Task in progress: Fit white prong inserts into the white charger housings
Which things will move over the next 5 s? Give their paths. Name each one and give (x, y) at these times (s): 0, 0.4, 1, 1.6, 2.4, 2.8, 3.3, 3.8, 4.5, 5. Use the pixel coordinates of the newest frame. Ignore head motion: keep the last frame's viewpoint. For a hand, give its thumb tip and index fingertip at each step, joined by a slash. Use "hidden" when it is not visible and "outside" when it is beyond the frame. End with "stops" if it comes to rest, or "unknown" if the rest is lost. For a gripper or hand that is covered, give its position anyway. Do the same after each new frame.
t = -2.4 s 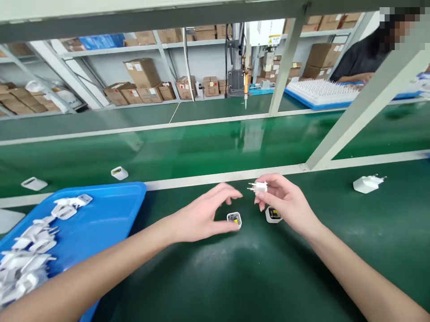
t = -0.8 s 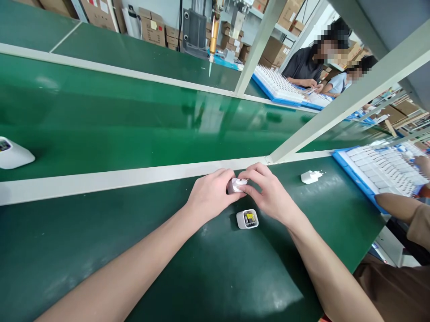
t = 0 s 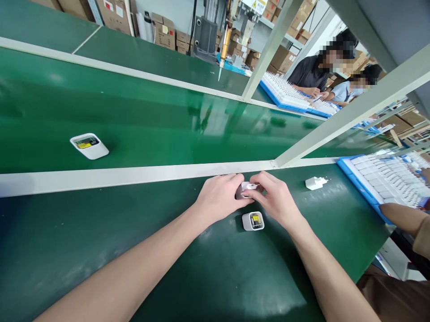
white charger housing: (243, 191) (243, 191) (242, 191) (244, 193) (279, 183) (288, 187) stops
white charger housing: (89, 146) (89, 146) (89, 146) (89, 146) (161, 203) (193, 228) (203, 245) (193, 264) (192, 273) (202, 242)
white charger housing: hidden hidden hidden hidden hidden hidden (103, 199) (168, 257) stops
white prong insert: (248, 187) (249, 188) (248, 189) (248, 191) (287, 180) (296, 185) stops
left hand: (250, 198)/(237, 193) (250, 199)/(237, 194) (250, 198)/(237, 194) (250, 200)/(240, 191) (203, 154)/(203, 146) (198, 230)/(183, 199) (119, 209)/(122, 190) (149, 315)/(155, 254) unknown
right hand: (245, 189)/(250, 190) (248, 190)/(251, 190) (247, 191)/(249, 192) (247, 192)/(249, 192) (288, 177)/(290, 169) (198, 253)/(200, 221) (205, 246)/(203, 243) (196, 268)/(183, 247) (199, 280)/(190, 253) (212, 284)/(202, 257)

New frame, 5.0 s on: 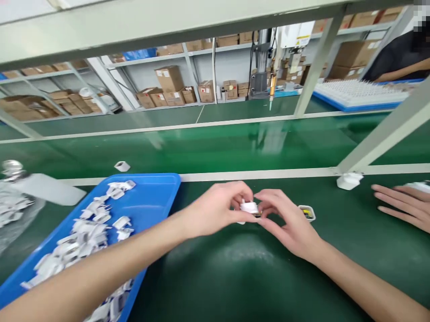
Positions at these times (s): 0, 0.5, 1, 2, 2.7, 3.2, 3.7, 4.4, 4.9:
white charger housing: (260, 210) (265, 202) (279, 180) (284, 186) (280, 185) hidden hidden hidden (397, 193)
white charger housing: (122, 166) (122, 166) (122, 166) (122, 166) (122, 166) (185, 165) (227, 212) (225, 209) (225, 209)
white prong insert: (249, 207) (283, 175) (289, 179) (295, 187) (287, 185) hidden hidden hidden (410, 189)
white prong insert: hidden hidden hidden hidden hidden hidden hidden (168, 207) (257, 191)
white prong insert: hidden hidden hidden hidden hidden hidden hidden (168, 207) (250, 183)
left hand: (255, 214)/(246, 204) (270, 208)/(273, 199) (285, 188)/(284, 181) (285, 192)/(276, 182) (285, 194)/(281, 183) (207, 157)/(207, 152) (222, 222)/(221, 208) (172, 213)/(178, 207) (260, 201)/(256, 184)
right hand: (264, 217)/(257, 200) (289, 178)/(289, 172) (287, 176)/(290, 167) (281, 179)/(281, 177) (280, 180)/(281, 182) unknown

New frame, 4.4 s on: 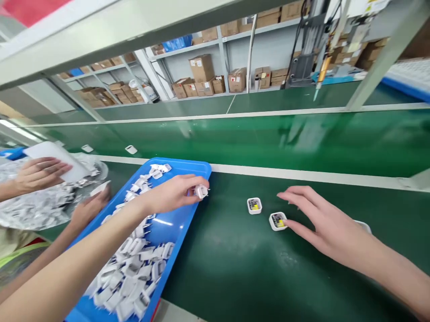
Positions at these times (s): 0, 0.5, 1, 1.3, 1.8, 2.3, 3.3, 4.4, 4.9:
white charger housing: (278, 221) (278, 221) (278, 221) (279, 220) (319, 199) (323, 203) (337, 207) (335, 207) (364, 203)
white prong insert: (201, 191) (295, 192) (307, 188) (304, 196) (326, 199) (332, 201) (362, 196) (341, 204) (371, 200)
white prong insert: (201, 191) (291, 181) hidden hidden hidden hidden hidden hidden hidden
left hand: (204, 198)/(209, 193) (303, 203)/(299, 183) (256, 192)/(243, 197) (273, 224)/(276, 213) (329, 208)/(317, 196) (334, 207)/(321, 201) (335, 208)/(322, 202) (334, 207)/(321, 201) (349, 190)/(326, 185)
right hand: (289, 222)/(277, 201) (302, 198)/(301, 191) (310, 191)/(308, 184) (311, 197)/(295, 189) (337, 195)/(328, 198) (338, 193)/(334, 197) (342, 189)/(336, 180) (337, 196)/(346, 204) unknown

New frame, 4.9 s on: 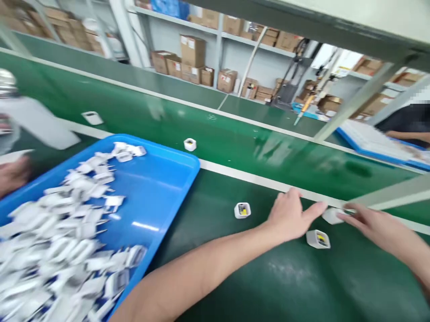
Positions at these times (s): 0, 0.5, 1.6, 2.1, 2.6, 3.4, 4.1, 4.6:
white charger housing: (318, 239) (318, 239) (318, 239) (318, 239) (318, 239) (318, 239) (294, 234) (274, 229)
white charger housing: (319, 216) (347, 215) stops
white charger housing: (243, 210) (243, 210) (288, 206) (294, 216) (294, 215) (359, 231) stops
white charger housing: (190, 144) (190, 144) (190, 144) (190, 144) (190, 144) (190, 144) (280, 189) (251, 226)
white charger housing: (92, 117) (92, 117) (92, 117) (92, 117) (92, 117) (92, 117) (92, 117) (207, 150)
white prong insert: (325, 215) (355, 214) stops
white prong insert: hidden (302, 211) (309, 205) (304, 210) (301, 209) (370, 230) stops
left hand: (327, 206)/(303, 199) (316, 179)/(306, 183) (304, 216)/(290, 203) (304, 219)/(290, 209) (304, 219)/(290, 209) (304, 204)/(294, 199) (278, 194)/(274, 188) (202, 150)/(200, 143)

